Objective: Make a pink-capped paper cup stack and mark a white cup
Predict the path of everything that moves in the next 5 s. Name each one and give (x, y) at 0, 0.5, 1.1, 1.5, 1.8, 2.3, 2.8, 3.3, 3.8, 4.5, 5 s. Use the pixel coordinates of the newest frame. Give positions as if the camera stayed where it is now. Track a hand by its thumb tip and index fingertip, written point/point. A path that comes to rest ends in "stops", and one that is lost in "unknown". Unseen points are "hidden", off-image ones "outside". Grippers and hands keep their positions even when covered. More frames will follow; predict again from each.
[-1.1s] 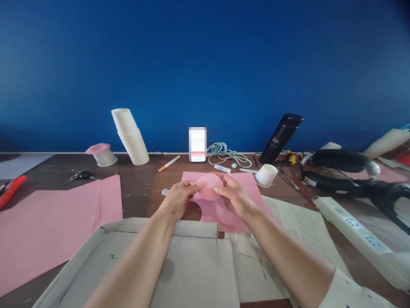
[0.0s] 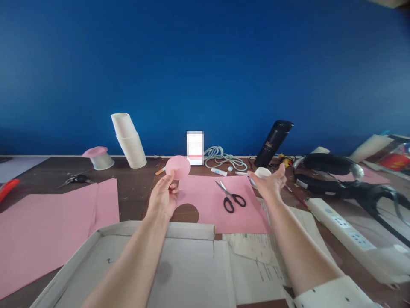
pink paper circle: (178, 167) (177, 165) (181, 169) (179, 175) (175, 176) (174, 179) (174, 179) (174, 179) hidden hidden hidden
short white paper cup: (262, 175) (251, 167) (197, 195) (194, 196) (194, 196) (194, 196) (194, 196) (194, 196) (196, 193) (196, 199) (196, 199)
white and blue glue stick: (219, 172) (219, 172) (219, 172) (219, 172) (217, 170) (216, 162) (209, 179) (204, 180) (218, 172) (191, 184) (196, 180)
left hand: (175, 171)/(172, 175) (172, 171)/(169, 174) (179, 173)/(176, 177) (180, 176)/(177, 181) (179, 180)/(174, 181) (174, 181)/(169, 178) (207, 188)/(201, 174) (206, 188)/(205, 182) (205, 204)/(196, 175) (199, 186)/(202, 175) (193, 185)/(197, 177)
right hand: (251, 171)/(285, 164) (243, 172)/(264, 158) (194, 207)/(202, 176) (223, 164)/(225, 160) (218, 173)/(219, 171) (218, 165)/(217, 163) (214, 180)/(211, 177) (210, 180)/(204, 181) (221, 170)/(220, 171) (213, 175)/(207, 173) (206, 185)/(202, 179)

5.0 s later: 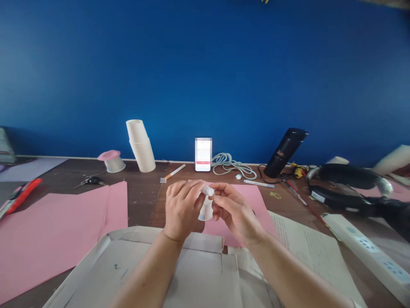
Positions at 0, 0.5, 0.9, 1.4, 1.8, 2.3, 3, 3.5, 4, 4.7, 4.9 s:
white and blue glue stick: (207, 190) (209, 192) (210, 193) (210, 193) (210, 193) (210, 193) (209, 192) (181, 185) (194, 195) stops
left hand: (202, 193)/(206, 185) (203, 194)/(207, 188) (205, 196)/(210, 186) (206, 198)/(209, 188) (204, 196)/(208, 188) (205, 197)/(210, 188) (206, 197)/(209, 188) (187, 187)/(187, 185) (209, 209)/(202, 193) (209, 208)/(203, 198) (209, 208)/(203, 198)
right hand: (215, 195)/(212, 188) (215, 193)/(212, 190) (216, 193)/(212, 190) (216, 193)/(214, 192) (218, 192)/(213, 190) (216, 192)/(213, 191) (216, 191)/(213, 190) (221, 197)/(221, 196) (221, 197)/(220, 198) stops

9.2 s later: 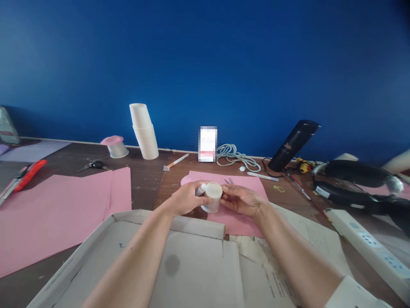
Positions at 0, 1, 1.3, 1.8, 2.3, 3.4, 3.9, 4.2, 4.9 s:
white and blue glue stick: (202, 189) (200, 187) (200, 187) (200, 186) (199, 185) (212, 184) (215, 188) stops
left hand: (214, 200)/(214, 185) (212, 200)/(212, 185) (213, 201)/(213, 185) (214, 201)/(211, 186) (215, 198)/(209, 184) (215, 185)/(222, 179) (216, 187)/(219, 194) (213, 189)/(218, 196) (213, 190)/(220, 194)
right hand: (224, 187)/(222, 187) (220, 186)/(221, 191) (218, 186)/(220, 191) (219, 187)/(220, 190) (228, 179)/(227, 186) (225, 189)/(222, 181) (223, 188)/(222, 186) stops

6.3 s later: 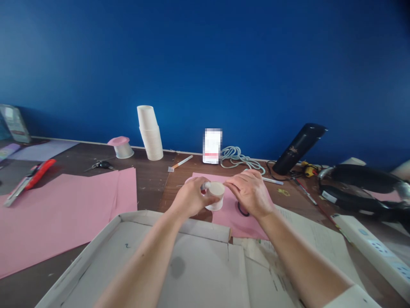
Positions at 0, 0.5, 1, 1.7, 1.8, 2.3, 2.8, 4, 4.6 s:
left hand: (216, 197)/(211, 188) (218, 198)/(212, 189) (218, 198)/(215, 185) (223, 201)/(220, 185) (224, 201)/(222, 186) (221, 200)/(220, 182) (217, 203)/(220, 185) (217, 204)/(221, 189) (217, 204)/(222, 190)

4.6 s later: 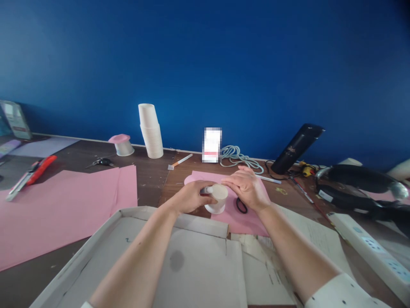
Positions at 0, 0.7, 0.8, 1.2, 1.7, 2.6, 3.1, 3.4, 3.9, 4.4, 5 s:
short white paper cup: (218, 198) (216, 192) (216, 189) (213, 186) (212, 188) stops
white and blue glue stick: (208, 190) (205, 185) (202, 182) (203, 179) (202, 182) (202, 182) (203, 183) (203, 183) (203, 184) (179, 173) hidden
left hand: (216, 201)/(221, 187) (215, 194)/(213, 183) (212, 190)/(209, 184) (215, 195)/(210, 180) (216, 193)/(211, 181) (215, 193)/(211, 183) (214, 194)/(211, 183) (215, 194)/(212, 183) (215, 195)/(212, 182) (179, 177)/(177, 170) (183, 176)/(179, 169)
right hand: (225, 183)/(221, 183) (230, 177)/(223, 179) (230, 178)/(222, 179) (226, 178)/(223, 182) (222, 182)/(222, 185) (222, 184)/(222, 188) (229, 181)/(227, 184) (226, 181)/(223, 182) (229, 180)/(226, 180) (232, 179)/(231, 181) (230, 180)/(230, 182)

